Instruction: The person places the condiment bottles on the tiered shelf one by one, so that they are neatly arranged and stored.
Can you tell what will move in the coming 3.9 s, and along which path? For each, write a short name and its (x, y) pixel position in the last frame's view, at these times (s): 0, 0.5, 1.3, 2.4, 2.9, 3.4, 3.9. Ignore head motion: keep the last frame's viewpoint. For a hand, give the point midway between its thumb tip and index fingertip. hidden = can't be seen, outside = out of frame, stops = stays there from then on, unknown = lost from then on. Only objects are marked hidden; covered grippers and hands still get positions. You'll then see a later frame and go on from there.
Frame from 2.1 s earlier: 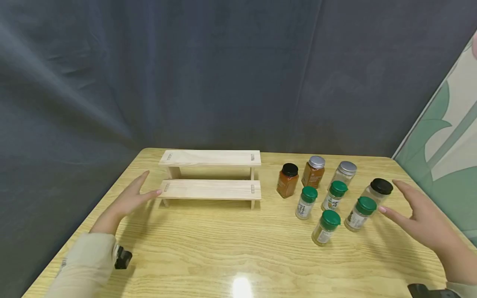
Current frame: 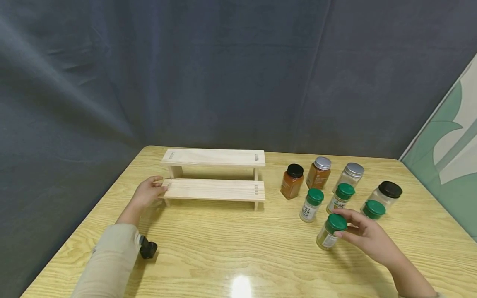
green-capped spice bottle with yellowish powder: (331, 232) (329, 232) (297, 224) (261, 195) (241, 185) (227, 175) (212, 166)
right hand: (339, 220) (339, 219) (306, 212) (268, 184) (246, 172) (231, 162) (215, 152)

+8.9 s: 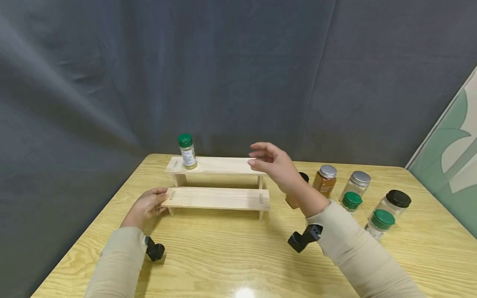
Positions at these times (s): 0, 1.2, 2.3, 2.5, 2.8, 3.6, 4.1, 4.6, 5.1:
right hand: (255, 154) (330, 180) (397, 197) (406, 200) (415, 205) (406, 216) (392, 216) (389, 218) (388, 219)

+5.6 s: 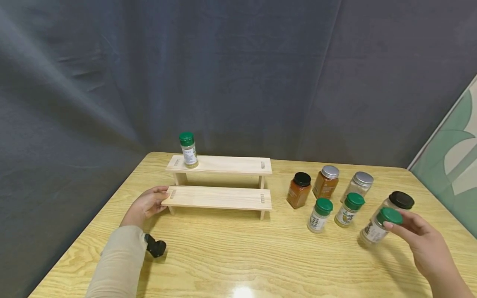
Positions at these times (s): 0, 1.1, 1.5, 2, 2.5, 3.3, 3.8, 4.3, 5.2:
green-capped spice bottle with grayish powder: (379, 228) (360, 208) (346, 202) (321, 191) (297, 185) (264, 168) (244, 161) (232, 157) (218, 150)
right hand: (395, 217) (377, 200) (361, 190) (333, 182) (307, 174) (275, 157) (253, 150) (239, 146) (223, 140)

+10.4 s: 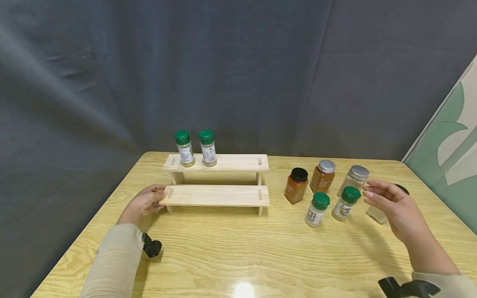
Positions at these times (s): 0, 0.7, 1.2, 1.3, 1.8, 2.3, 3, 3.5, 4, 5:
green-capped spice bottle with picture label: (346, 204) (346, 204) (346, 203) (346, 202) (345, 203) (347, 200) (340, 179) (327, 169) (308, 166) (261, 158)
right hand: (373, 190) (364, 193) (358, 196) (357, 196) (356, 195) (357, 190) (350, 171) (338, 161) (318, 157) (269, 149)

